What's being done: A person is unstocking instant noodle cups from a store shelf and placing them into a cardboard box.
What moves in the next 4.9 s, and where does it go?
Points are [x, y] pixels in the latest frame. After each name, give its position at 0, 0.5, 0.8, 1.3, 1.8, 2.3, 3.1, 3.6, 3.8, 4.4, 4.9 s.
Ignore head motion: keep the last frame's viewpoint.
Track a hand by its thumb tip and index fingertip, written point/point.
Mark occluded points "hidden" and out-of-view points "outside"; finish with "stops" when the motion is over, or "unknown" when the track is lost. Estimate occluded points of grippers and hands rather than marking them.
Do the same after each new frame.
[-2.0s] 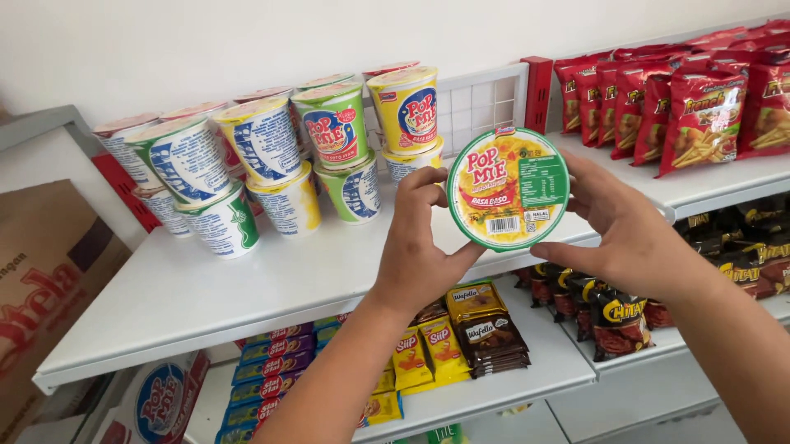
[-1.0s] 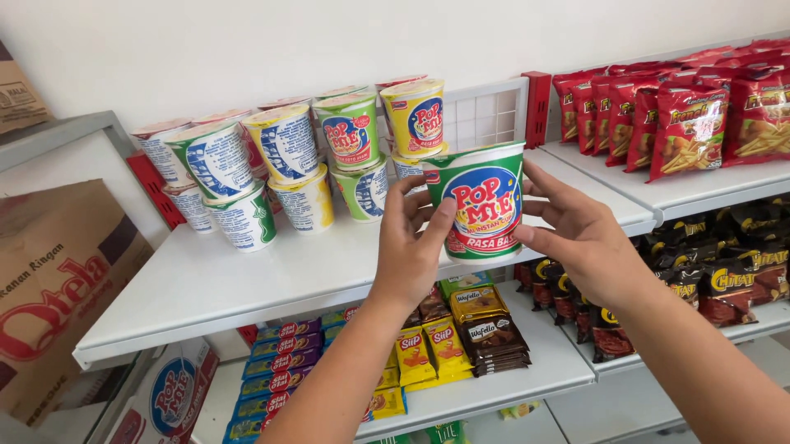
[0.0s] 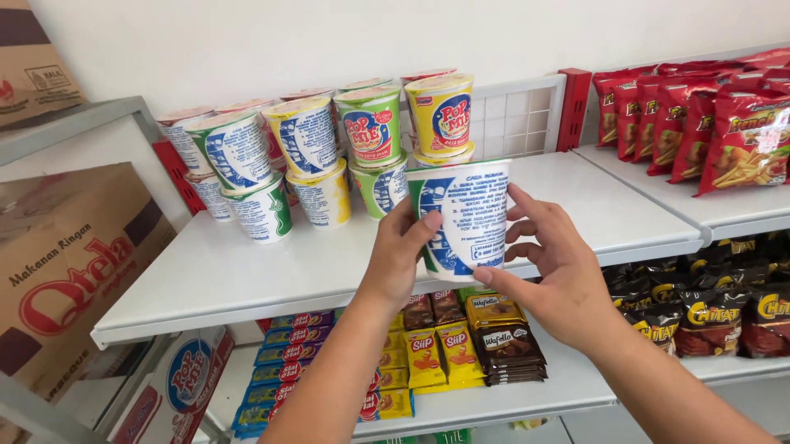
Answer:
green Pop Mie noodle cup: [462, 221] [497, 200] [495, 215] [502, 217] [491, 244] [567, 413] outside outside outside outside outside
left hand: [444, 216]/[447, 191] [470, 238]/[437, 175] [488, 280]/[452, 182] [501, 278]/[449, 197] [458, 317]/[425, 238] [523, 406]/[541, 373] outside outside outside outside outside
right hand: [481, 276]/[512, 185] [519, 248]/[508, 187] [514, 272]/[503, 211] [496, 288]/[509, 209] [500, 302]/[507, 238] outside/[595, 428] outside outside outside outside outside

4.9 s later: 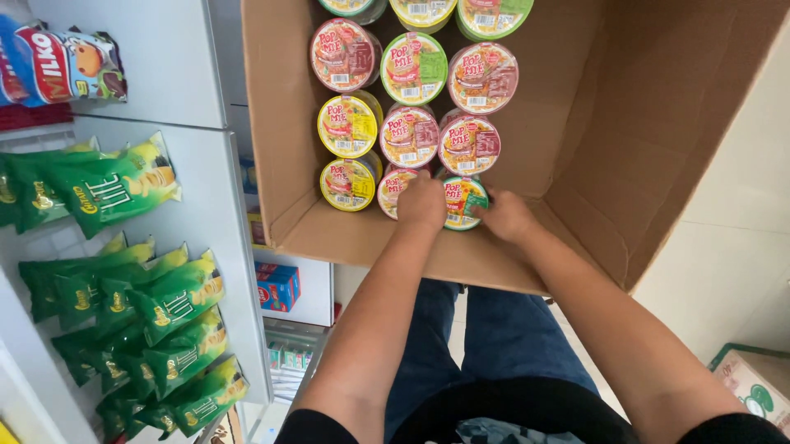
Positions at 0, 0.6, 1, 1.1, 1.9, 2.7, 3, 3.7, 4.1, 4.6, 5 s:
left hand: [432, 196]/[431, 190] [369, 256]/[360, 236] outside outside unknown
right hand: [468, 209]/[477, 190] [503, 232]/[516, 206] [389, 278]/[376, 235] [351, 324]/[327, 283] unknown

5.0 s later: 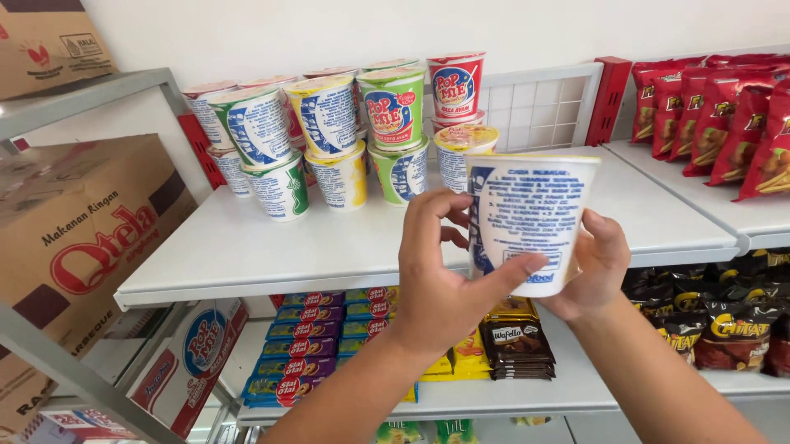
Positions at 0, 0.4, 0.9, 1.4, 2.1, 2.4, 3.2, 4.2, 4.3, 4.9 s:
yellow Pop Mie noodle cup: [528, 223] [495, 207] [460, 207] [486, 217] [469, 265] [503, 360] outside outside outside outside
left hand: [530, 256]/[468, 201] [480, 241]/[470, 199] [403, 197]/[445, 183] [471, 272]/[420, 185] [402, 295]/[410, 232] [437, 381]/[446, 304] outside outside outside outside
right hand: [585, 212]/[516, 185] [491, 264]/[548, 181] [491, 268]/[515, 207] [508, 287]/[520, 198] [487, 330]/[489, 265] [538, 415]/[543, 352] outside outside outside outside

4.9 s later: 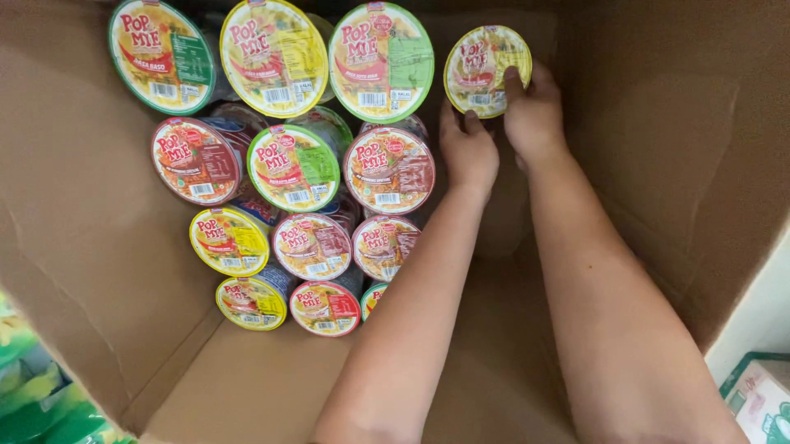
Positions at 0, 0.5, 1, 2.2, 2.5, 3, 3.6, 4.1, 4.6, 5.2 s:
left hand: [471, 113]/[454, 87] [467, 101]/[452, 74] [493, 161]/[471, 144] outside unknown
right hand: [510, 67]/[506, 58] [510, 58]/[504, 52] [528, 89]/[528, 90] unknown

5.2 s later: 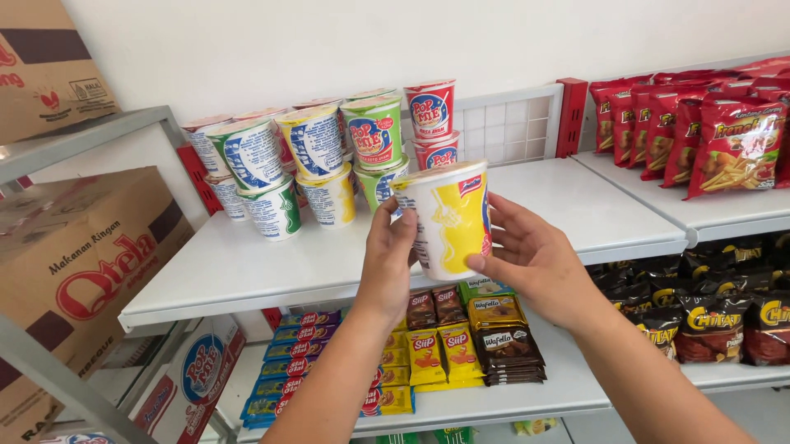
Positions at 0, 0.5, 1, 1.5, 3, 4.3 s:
yellow Pop Mie noodle cup: [446, 221] [440, 226] [457, 229] [483, 234] [462, 293] outside
left hand: [413, 209]/[413, 190] [399, 219]/[426, 206] [410, 225]/[450, 218] [458, 263]/[436, 226] [423, 282]/[429, 235] outside
right hand: [471, 266]/[483, 200] [467, 266]/[475, 208] [481, 270]/[492, 209] [487, 271]/[486, 218] [480, 302]/[475, 266] outside

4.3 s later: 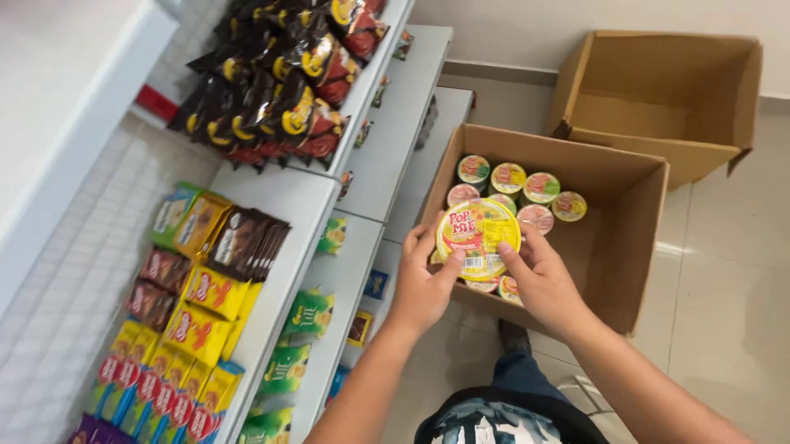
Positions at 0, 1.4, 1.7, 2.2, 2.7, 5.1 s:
yellow Pop Mie noodle cup: [478, 239] [577, 205] [576, 203] [576, 203] [575, 202] hidden
left hand: [460, 254]/[438, 216] [574, 208]/[558, 203] [571, 206]/[558, 202] [571, 210]/[553, 206] [542, 254]/[537, 239] outside
right hand: [498, 245]/[496, 218] [585, 205]/[588, 205] [584, 204]/[588, 203] [588, 205]/[593, 207] [575, 238]/[584, 249] unknown

